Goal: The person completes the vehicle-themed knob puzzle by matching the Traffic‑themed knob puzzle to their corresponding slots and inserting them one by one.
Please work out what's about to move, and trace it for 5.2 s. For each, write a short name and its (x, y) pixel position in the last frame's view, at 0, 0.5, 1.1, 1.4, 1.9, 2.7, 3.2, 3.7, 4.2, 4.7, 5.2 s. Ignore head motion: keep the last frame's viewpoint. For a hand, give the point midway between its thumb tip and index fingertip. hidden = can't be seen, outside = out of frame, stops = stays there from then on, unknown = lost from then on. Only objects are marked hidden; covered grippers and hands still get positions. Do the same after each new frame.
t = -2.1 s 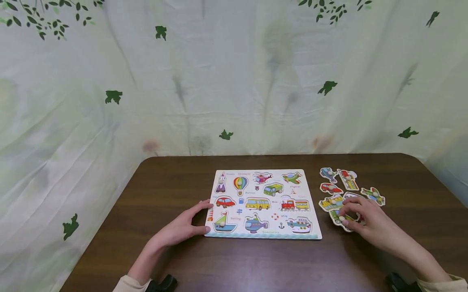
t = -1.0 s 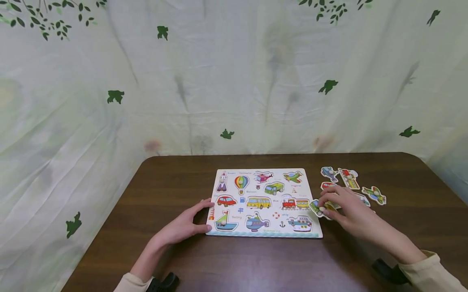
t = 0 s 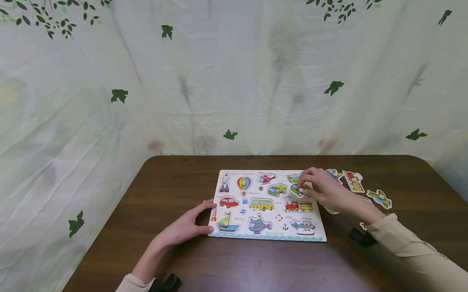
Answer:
green truck puzzle piece: (298, 191) (285, 189) (276, 190) stops
right hand: (294, 192) (281, 190) (272, 190) (269, 192) (270, 191) (282, 186) (300, 192) (314, 198) (330, 202) stops

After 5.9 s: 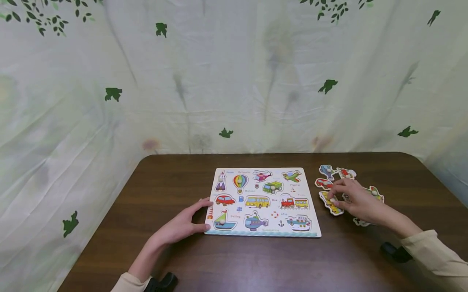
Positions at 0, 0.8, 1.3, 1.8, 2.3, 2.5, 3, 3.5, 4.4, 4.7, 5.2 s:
yellow bus puzzle piece: (331, 203) (313, 202) (301, 204) (289, 203) (278, 201) (275, 201) (268, 201) (261, 201) (256, 203) stops
right hand: (324, 202) (306, 201) (294, 202) (283, 201) (272, 200) (268, 199) (260, 199) (254, 200) (248, 202) stops

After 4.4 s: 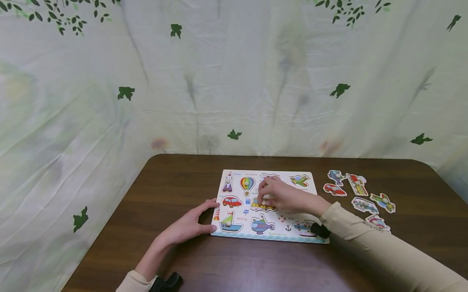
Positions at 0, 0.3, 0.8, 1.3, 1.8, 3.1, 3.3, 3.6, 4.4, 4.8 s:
right hand: (255, 204) (256, 204) (257, 203) (272, 196) (289, 191) (326, 190) (326, 190) (326, 189) (326, 189) (320, 189)

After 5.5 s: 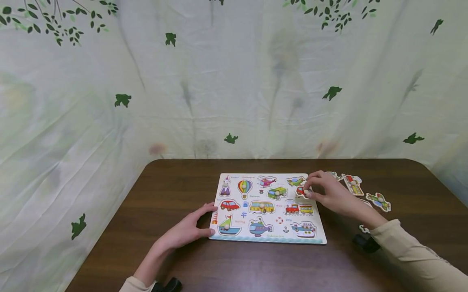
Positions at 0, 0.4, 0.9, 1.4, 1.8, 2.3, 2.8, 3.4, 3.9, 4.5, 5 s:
red car puzzle piece: (306, 192) (296, 195) (285, 198) (276, 199) (269, 199) (260, 199) (249, 201) (240, 201) (234, 200) (229, 202) (228, 205)
right hand: (299, 194) (289, 197) (279, 201) (271, 202) (263, 203) (253, 202) (243, 204) (234, 203) (229, 202) (222, 202) (220, 206)

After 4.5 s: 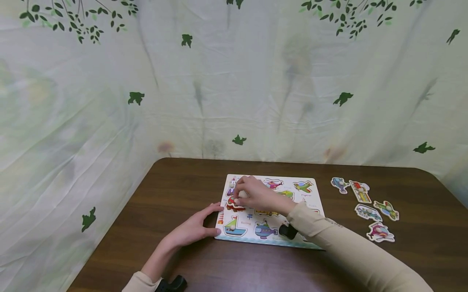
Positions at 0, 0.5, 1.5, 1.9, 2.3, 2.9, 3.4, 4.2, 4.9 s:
right hand: (229, 202) (227, 206) (236, 196) (255, 191) (277, 192) (311, 203) (337, 212) (371, 219) (370, 226)

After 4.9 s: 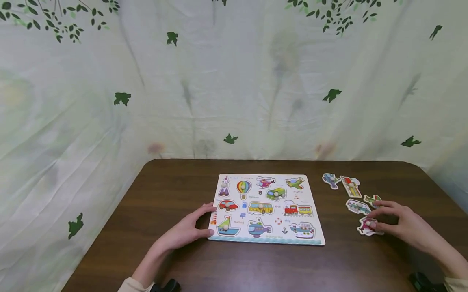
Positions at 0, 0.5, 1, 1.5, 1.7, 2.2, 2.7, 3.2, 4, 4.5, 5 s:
pink helicopter puzzle piece: (369, 225) (368, 225) (366, 222) (361, 217) (357, 216) (345, 212) (333, 206) (321, 202) (300, 193) (292, 187) (284, 180)
right hand: (361, 221) (358, 225) (358, 221) (354, 217) (351, 217) (339, 214) (324, 206) (311, 203) (291, 193) (283, 186) (276, 181)

